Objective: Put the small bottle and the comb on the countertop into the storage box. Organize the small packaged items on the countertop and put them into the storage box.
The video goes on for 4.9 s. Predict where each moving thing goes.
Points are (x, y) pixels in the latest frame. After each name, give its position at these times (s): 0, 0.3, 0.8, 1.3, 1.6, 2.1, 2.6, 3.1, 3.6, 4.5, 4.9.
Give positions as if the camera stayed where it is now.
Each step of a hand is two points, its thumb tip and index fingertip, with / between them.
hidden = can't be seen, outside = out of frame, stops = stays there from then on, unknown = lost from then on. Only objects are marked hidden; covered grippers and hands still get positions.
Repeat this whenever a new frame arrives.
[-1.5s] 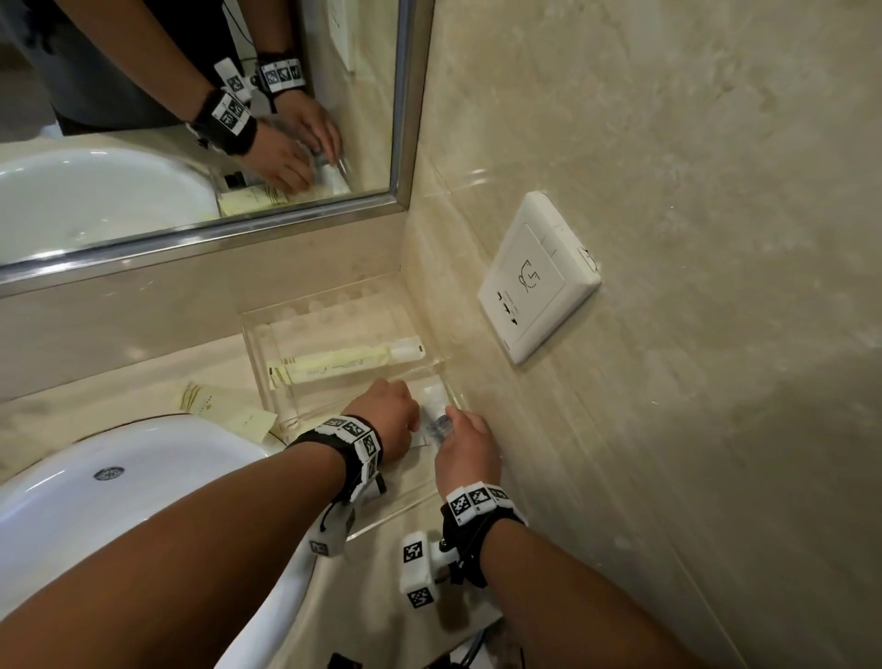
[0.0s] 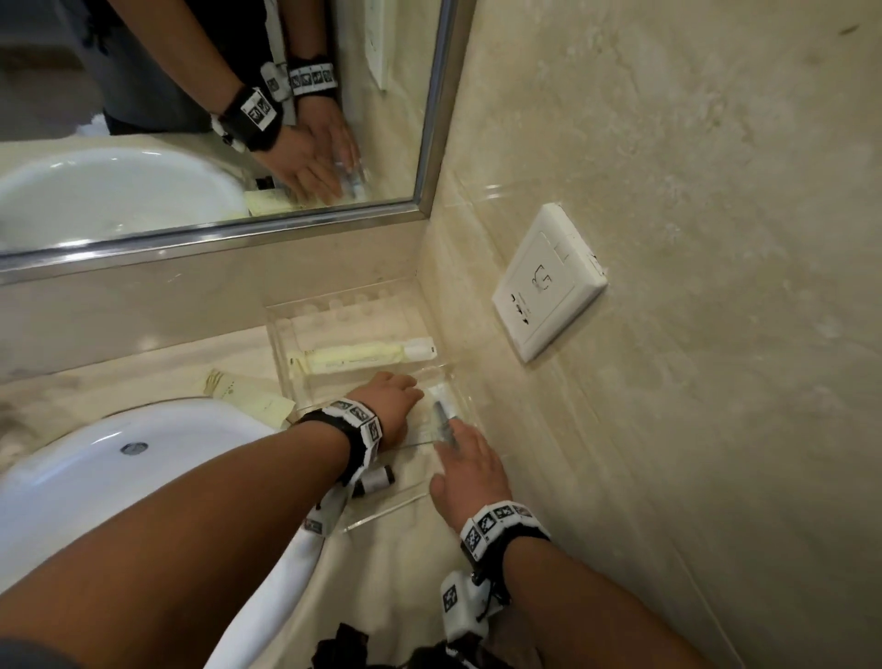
long yellow and white packet: (362, 356) (362, 356) (362, 356) (362, 356) (366, 358) (372, 367) (372, 362) (370, 361) (365, 360) (388, 438) (425, 470)
flat pale yellow packet: (249, 396) (249, 396) (249, 396) (249, 396) (249, 396) (249, 396) (251, 396) (256, 393) (220, 345) (309, 391) (368, 450)
left hand: (401, 415)/(421, 387) (319, 422)/(333, 394) (213, 475)/(228, 438) (130, 494)/(144, 444) (151, 466)/(165, 422) (202, 431)/(216, 395) (229, 425)/(246, 394) (234, 407)/(252, 384) (215, 372)/(217, 364) (271, 405)/(280, 386) (337, 451)/(353, 431)
right hand: (439, 474)/(436, 439) (423, 476)/(413, 464) (354, 484)/(346, 470) (351, 389)/(332, 341) (349, 386)/(330, 346) (367, 371)/(341, 356) (354, 358)/(340, 352) (348, 372)/(337, 353) (341, 372)/(323, 336) (387, 436)/(356, 422) (414, 479)/(391, 466)

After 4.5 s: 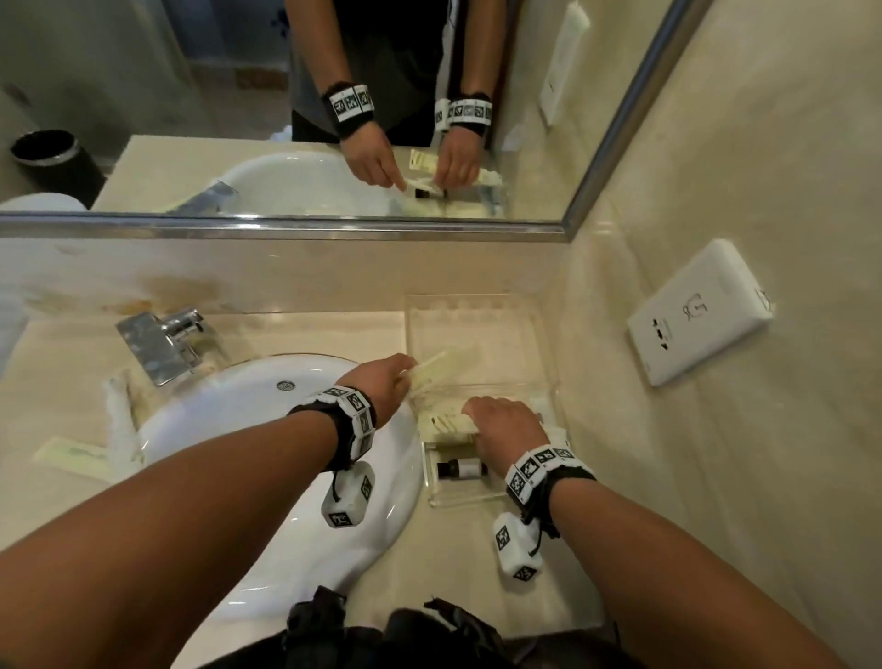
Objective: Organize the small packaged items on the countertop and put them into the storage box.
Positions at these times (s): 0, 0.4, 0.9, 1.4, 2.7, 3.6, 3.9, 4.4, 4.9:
long yellow and white packet: (491, 432) (517, 470) (520, 490) (515, 487) (507, 478) (486, 481) (487, 480) (482, 484) (474, 487)
flat pale yellow packet: (441, 368) (477, 433) (506, 458) (480, 463) stops
small dark bottle with white label: (462, 469) (462, 469) (469, 460) (476, 450) (466, 444) stops
left hand: (405, 374)/(412, 361) (445, 430)/(460, 417) (473, 471)/(467, 475) (470, 444)/(474, 444) (438, 453)/(442, 446) (451, 456)/(445, 456) (443, 454)/(432, 463) (445, 446)/(438, 445) (454, 457)/(476, 417)
right hand: (492, 429)/(466, 409) (508, 475)/(488, 457) (514, 492)/(497, 474) (513, 488)/(497, 469) (500, 477)/(480, 465) (493, 461)/(488, 462) (503, 451)/(495, 442) (502, 459)/(489, 451) (483, 483)/(490, 473)

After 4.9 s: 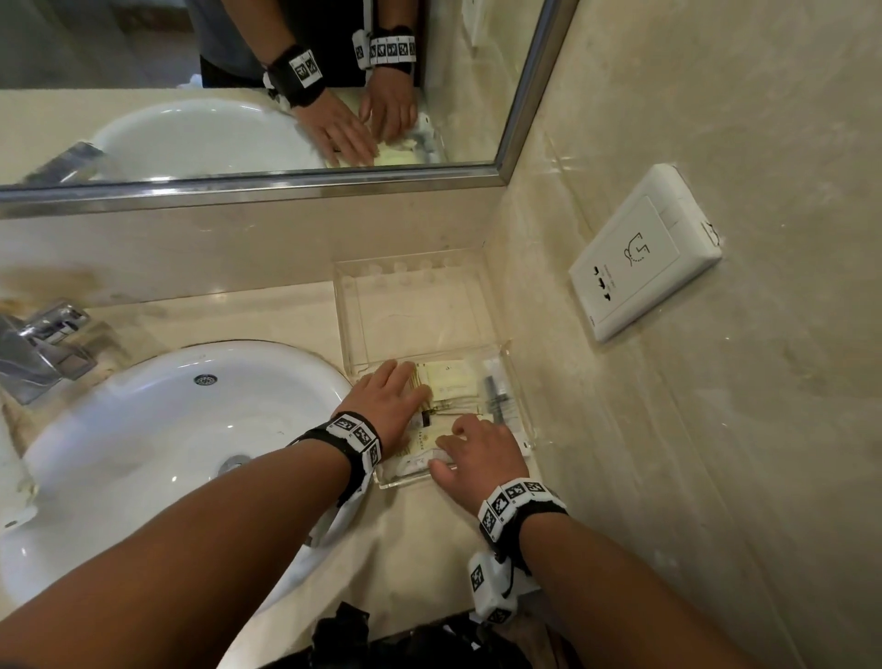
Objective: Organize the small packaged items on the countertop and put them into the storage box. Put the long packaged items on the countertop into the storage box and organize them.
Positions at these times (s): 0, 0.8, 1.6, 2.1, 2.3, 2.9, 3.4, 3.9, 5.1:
long white packet: (11, 480) (11, 480) (11, 480) (11, 480) (11, 480) (11, 480) (11, 480) outside (64, 469)
flat pale yellow packet: hidden hidden hidden outside outside outside outside outside (50, 520)
left hand: (402, 436)/(422, 390) (406, 425)/(425, 395) (388, 432)/(424, 396) (377, 432)/(402, 382) (347, 437)/(361, 385) (98, 539)/(102, 488) outside outside outside/(6, 530)
right hand: (434, 460)/(443, 446) (432, 480)/(429, 434) (451, 470)/(439, 453) (444, 448)/(433, 428) (423, 435)/(415, 405) (167, 496)/(148, 468) (7, 531)/outside outside/(7, 448) (102, 483)/(115, 477)

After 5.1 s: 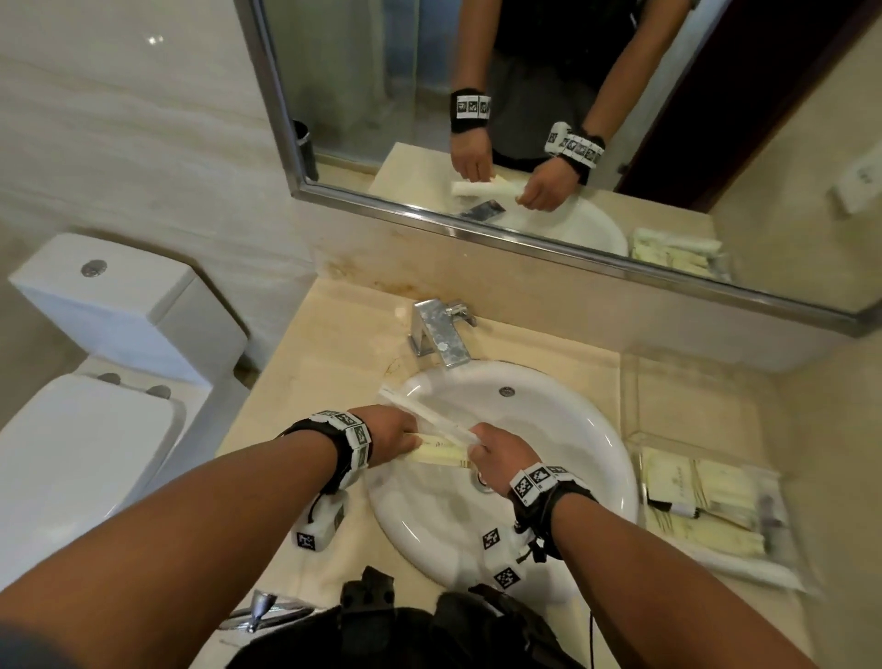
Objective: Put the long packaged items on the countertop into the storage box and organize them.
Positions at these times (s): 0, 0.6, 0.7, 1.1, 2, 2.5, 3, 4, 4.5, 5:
long white packet: (430, 417) (581, 457) (603, 468) (723, 487) (737, 480) (752, 518) (739, 539) (752, 524) stops
flat pale yellow packet: (438, 451) (583, 504) (606, 515) (712, 536) (732, 535) (726, 540) hidden hidden hidden hidden
left hand: (417, 438)/(405, 443) (565, 510)/(561, 474) (588, 522)/(581, 483) (679, 545)/(661, 506) (682, 526)/(685, 517) (699, 485)/(688, 483) (680, 524)/(677, 504) (721, 517)/(711, 475) (723, 525)/(707, 482) (725, 524)/(711, 482)
right hand: (471, 441)/(467, 440) (628, 499)/(615, 486) (652, 509)/(638, 496) (768, 538)/(749, 525) (778, 529)/(763, 523) (801, 540)/(779, 543) (791, 553)/(769, 533) (735, 525)/(732, 492) (718, 506)/(716, 473) (720, 504)/(714, 475)

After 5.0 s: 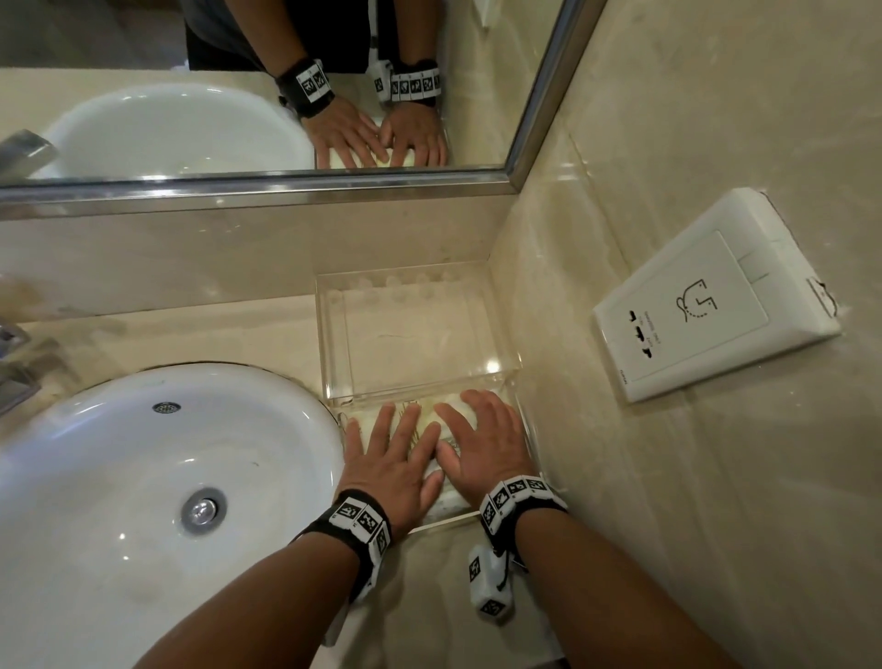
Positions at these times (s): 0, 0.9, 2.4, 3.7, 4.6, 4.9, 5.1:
left hand: (442, 470)/(433, 420) (452, 488)/(434, 421) (388, 560)/(371, 451) (385, 540)/(375, 427) (380, 504)/(366, 404) (382, 492)/(368, 398) (376, 487)/(379, 407)
right hand: (443, 443)/(441, 407) (442, 446)/(446, 411) (488, 529)/(492, 530) (483, 495)/(483, 506) (464, 464)/(465, 476) (464, 456)/(458, 467) (465, 455)/(457, 464)

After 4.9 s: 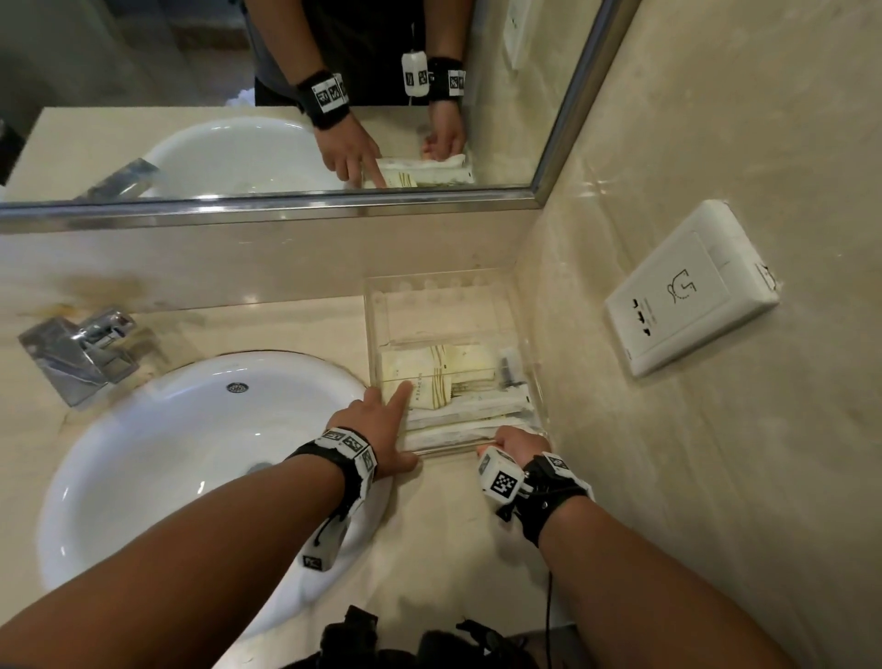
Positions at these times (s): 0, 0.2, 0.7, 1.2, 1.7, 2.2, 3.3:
left hand: (421, 461)/(409, 381) (415, 457)/(418, 389) (420, 447)/(418, 382) (413, 435)/(417, 374) (401, 415)/(396, 355) (390, 394)/(398, 348) (378, 379)/(398, 336)
right hand: (491, 436)/(486, 447) (493, 434)/(486, 443) (489, 426)/(493, 436) (489, 422)/(491, 417) (483, 407)/(486, 401) (483, 374)/(478, 386) (468, 376)/(462, 378)

